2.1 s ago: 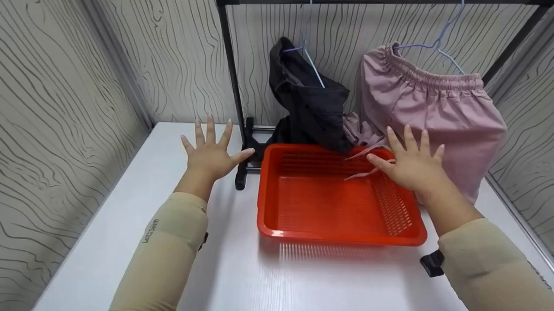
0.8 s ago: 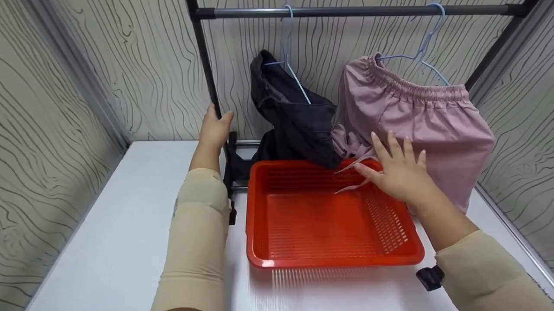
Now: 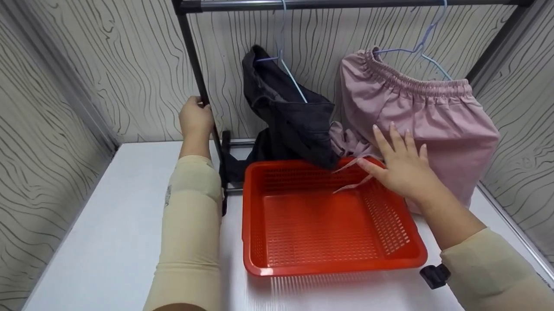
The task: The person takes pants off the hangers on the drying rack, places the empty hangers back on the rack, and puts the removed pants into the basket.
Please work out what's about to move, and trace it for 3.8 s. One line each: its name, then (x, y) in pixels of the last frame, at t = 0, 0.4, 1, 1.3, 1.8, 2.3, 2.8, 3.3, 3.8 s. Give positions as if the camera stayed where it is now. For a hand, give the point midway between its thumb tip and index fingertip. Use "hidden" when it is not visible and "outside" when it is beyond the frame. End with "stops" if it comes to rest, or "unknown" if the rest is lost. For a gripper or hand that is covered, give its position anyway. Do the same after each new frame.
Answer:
black pants: (293, 121) (293, 121) (293, 121) (293, 121) (293, 121) (287, 121) (290, 117) (294, 116) (297, 109)
blue wire hanger: (283, 64) (283, 64) (283, 64) (283, 64) (283, 64) (284, 63) (285, 57) (283, 59) (296, 46)

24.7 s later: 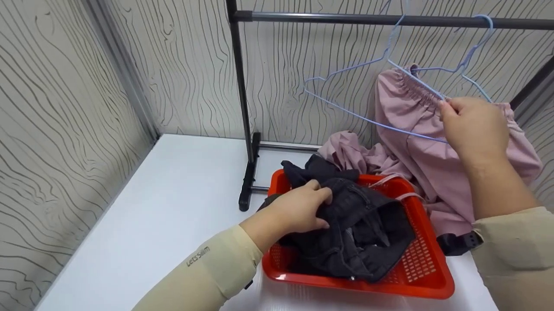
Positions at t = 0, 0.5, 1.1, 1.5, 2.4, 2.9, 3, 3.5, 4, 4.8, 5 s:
black pants: (348, 225) (348, 225) (347, 224) (344, 224) (334, 223) (332, 224) (332, 224) (332, 224) (333, 224) (327, 225) (327, 225)
blue wire hanger: (384, 83) (372, 92) (369, 93) stops
left hand: (334, 223) (334, 224) (334, 222) (325, 205) (299, 171) (305, 174) (307, 176) (303, 174) (313, 176) stops
right hand: (450, 118) (435, 127) (425, 138) (437, 134) (372, 166) (354, 180) (354, 180) (353, 185) (353, 185) (355, 177) (352, 176)

